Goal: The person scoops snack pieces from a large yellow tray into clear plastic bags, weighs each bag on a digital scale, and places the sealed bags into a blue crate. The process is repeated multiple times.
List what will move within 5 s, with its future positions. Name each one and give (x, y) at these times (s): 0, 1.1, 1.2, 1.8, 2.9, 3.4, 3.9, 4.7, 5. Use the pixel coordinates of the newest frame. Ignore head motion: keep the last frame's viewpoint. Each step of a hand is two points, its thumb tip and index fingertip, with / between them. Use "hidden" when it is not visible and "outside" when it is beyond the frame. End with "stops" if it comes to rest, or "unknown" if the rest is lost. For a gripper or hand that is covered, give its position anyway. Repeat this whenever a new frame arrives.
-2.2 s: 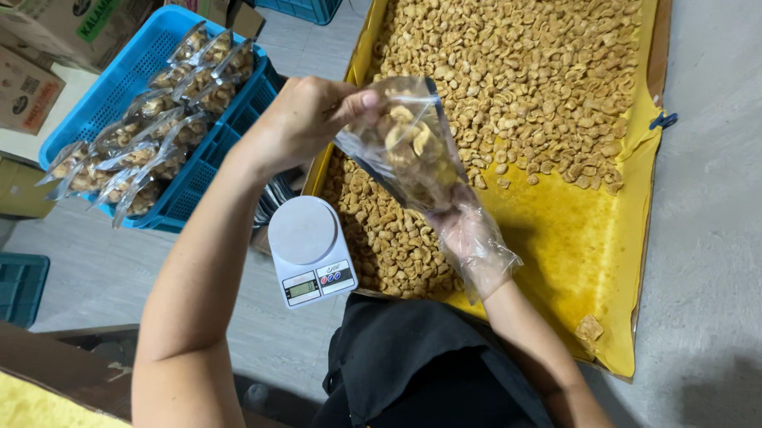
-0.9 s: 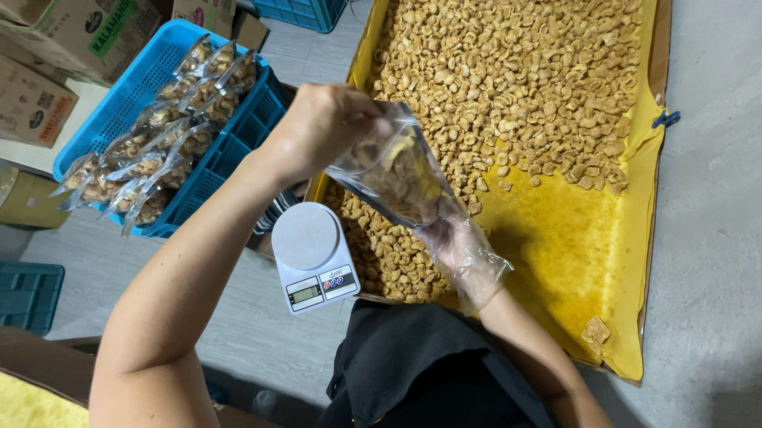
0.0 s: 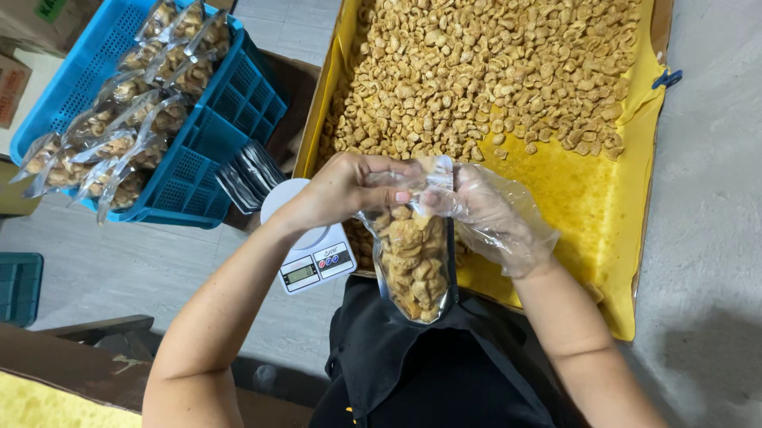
clear zip pouch of snacks: (413, 247) (422, 247) (422, 247) (416, 244) (402, 238) (302, 170) outside (81, 113) (64, 104)
left hand: (406, 199)/(415, 177) (419, 213)/(419, 200) (415, 212)/(411, 203) (407, 183)/(405, 182) (364, 199)/(355, 183) (262, 137)/(280, 142) outside (80, 104)/(51, 86) (114, 43)/(114, 46)
right hand: (423, 198)/(410, 174) (432, 189)/(419, 167) (430, 194)/(419, 170) (421, 184)/(416, 173) (418, 182)/(411, 173) (423, 152)/(414, 151) (377, 166)/(375, 168) (381, 175)/(380, 174) (363, 167)/(359, 165)

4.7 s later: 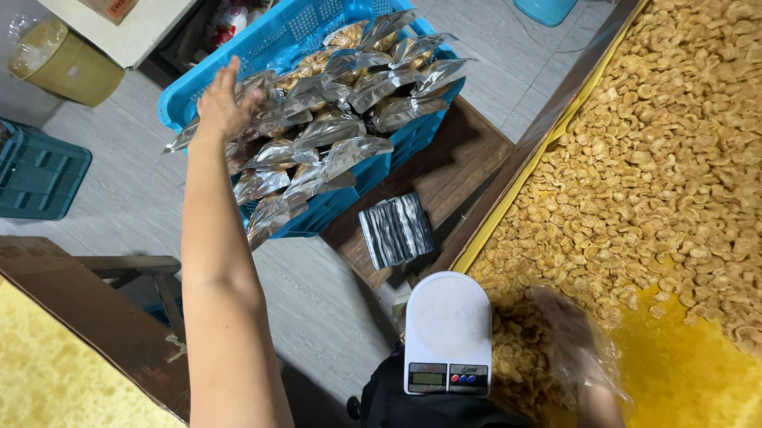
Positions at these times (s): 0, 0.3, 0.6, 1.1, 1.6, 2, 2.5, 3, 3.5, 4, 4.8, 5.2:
clear zip pouch with silver back: hidden hidden hidden hidden hidden hidden hidden (361, 227) (528, 262) (615, 397) (618, 324) (611, 297)
left hand: (254, 88)/(232, 58) (456, 164)/(447, 161) unknown
right hand: (545, 301)/(536, 291) (545, 298)/(532, 285) (530, 337)/(515, 317) (620, 369)/(602, 342) (623, 358)/(605, 338) (550, 308)/(541, 293) (563, 322)/(552, 311) (604, 360)/(591, 344) (700, 335)/(730, 330) (644, 345)/(664, 301) (631, 342)/(616, 352) (606, 338)/(592, 341)

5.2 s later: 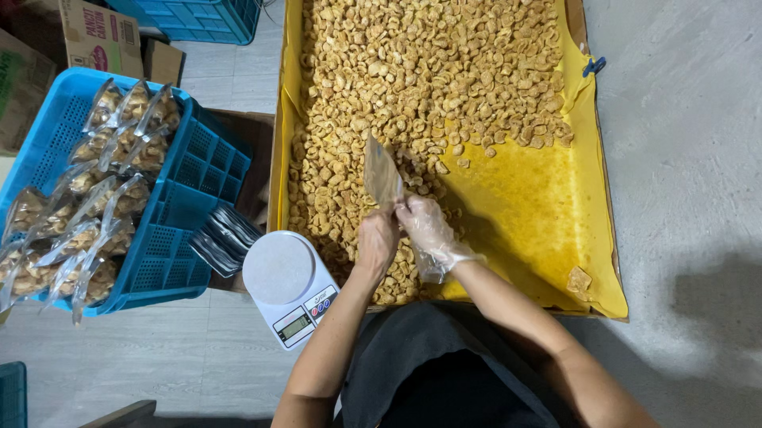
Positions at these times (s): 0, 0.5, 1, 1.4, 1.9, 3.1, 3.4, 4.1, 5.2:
clear zip pouch with silver back: (382, 176) (388, 197) (397, 170) (398, 198) (387, 204) (349, 167) (315, 201) (311, 208) (415, 184)
handful of golden snack pieces: hidden hidden hidden hidden hidden hidden hidden (380, 220) (436, 155)
left hand: (396, 209)/(395, 212) (394, 222)/(402, 198) (391, 208)/(387, 181) (339, 201)/(341, 200) (350, 177)/(348, 180) (325, 193)/(345, 155) (296, 219)/(301, 181) (295, 225)/(300, 190) (420, 203)/(402, 168)
right hand: (400, 207)/(401, 216) (409, 197)/(403, 196) (395, 200)/(389, 187) (463, 203)/(447, 189) (428, 215)/(426, 220) (391, 190)/(397, 145) (366, 242)/(362, 191) (396, 236)/(373, 214) (458, 136)/(456, 122)

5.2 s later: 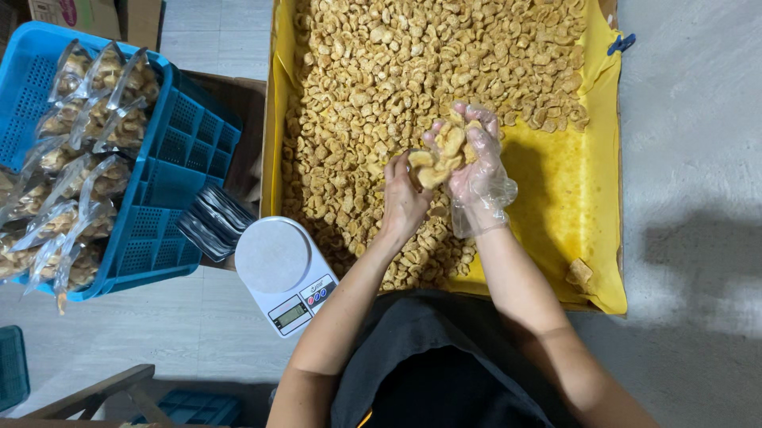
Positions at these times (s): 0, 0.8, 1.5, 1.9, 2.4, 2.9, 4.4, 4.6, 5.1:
clear zip pouch with silver back: (419, 174) (396, 186) (331, 205) (335, 206) (411, 191) (433, 180) (381, 206) (419, 197) (430, 182)
handful of golden snack pieces: hidden hidden hidden (406, 230) (455, 166) (441, 167) hidden hidden hidden
handful of golden snack pieces: hidden hidden hidden hidden hidden hidden (449, 203) (457, 171) (430, 183)
left hand: (423, 194)/(405, 155) (384, 208)/(386, 171) (320, 220)/(313, 181) (326, 225)/(318, 182) (422, 205)/(411, 160) (437, 204)/(423, 158) (371, 224)/(374, 182) (412, 209)/(412, 170) (410, 200)/(417, 163)
right hand: (472, 132)/(470, 114) (466, 166)/(474, 154) (412, 242)/(408, 202) (410, 246)/(402, 221) (469, 175)/(471, 149) (462, 179)/(444, 174) (457, 181)/(448, 167) (482, 157)/(466, 142) (520, 135)/(515, 117)

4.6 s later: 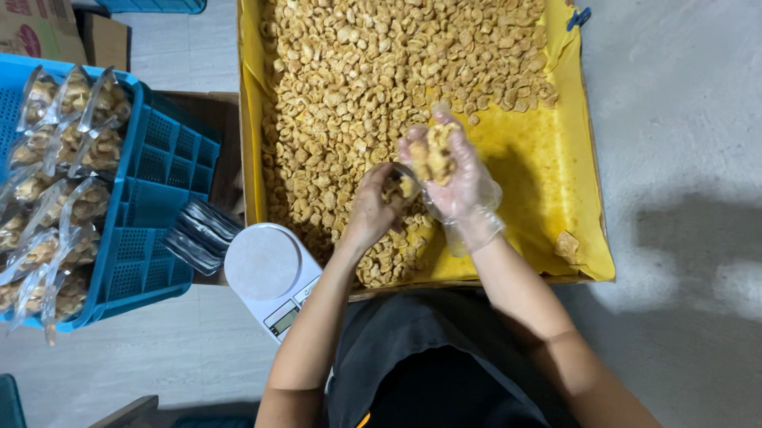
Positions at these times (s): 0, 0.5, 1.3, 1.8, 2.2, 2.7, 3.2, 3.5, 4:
clear zip pouch with silver back: (400, 187) (409, 169) (371, 164) (400, 164) (407, 156) (377, 166) (355, 181) (333, 197) (246, 264)
handful of golden snack pieces: (432, 153) (409, 171) hidden hidden hidden hidden hidden hidden hidden
left hand: (395, 199)/(391, 161) (391, 189)/(393, 152) (352, 187)/(361, 145) (389, 187)/(386, 152) (392, 176)/(397, 144) (365, 182)/(367, 151) (331, 199)/(343, 165) (310, 211)/(317, 180) (219, 291)/(207, 256)
right hand: (454, 137)/(437, 124) (489, 112)/(482, 96) (415, 150)/(415, 148) (435, 165)/(432, 142) (439, 161)/(418, 119) (472, 159)/(467, 134) (456, 168)/(450, 146) (444, 173)/(437, 159) (429, 188)/(422, 175)

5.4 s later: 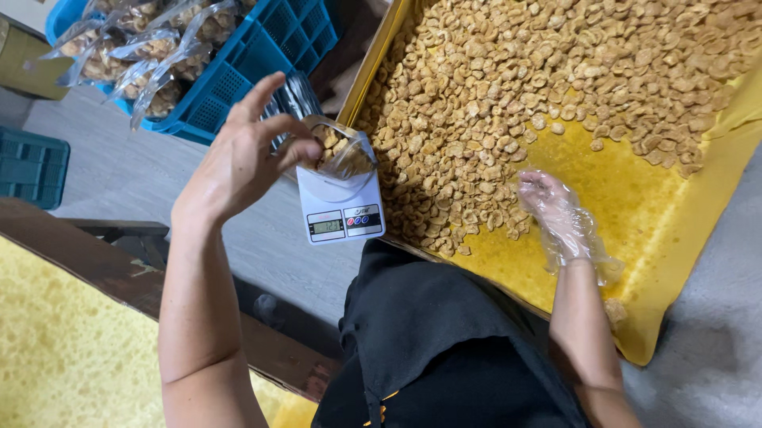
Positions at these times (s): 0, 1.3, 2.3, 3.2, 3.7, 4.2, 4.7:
clear zip pouch with silver back: (337, 152) (524, 60) (466, 112) (487, 153) (478, 228) (485, 232) (491, 231)
left hand: (320, 158)/(311, 140) outside (493, 61)/(505, 38) (492, 85)/(480, 97) (486, 163)/(466, 163) (495, 164)/(507, 134) (501, 161)/(501, 148)
right hand: (522, 190)/(523, 175) (533, 145)/(512, 118) (501, 164)/(484, 140) (577, 165)/(542, 132) (511, 178)/(501, 171) (535, 179)/(522, 163) (616, 215)/(585, 167)

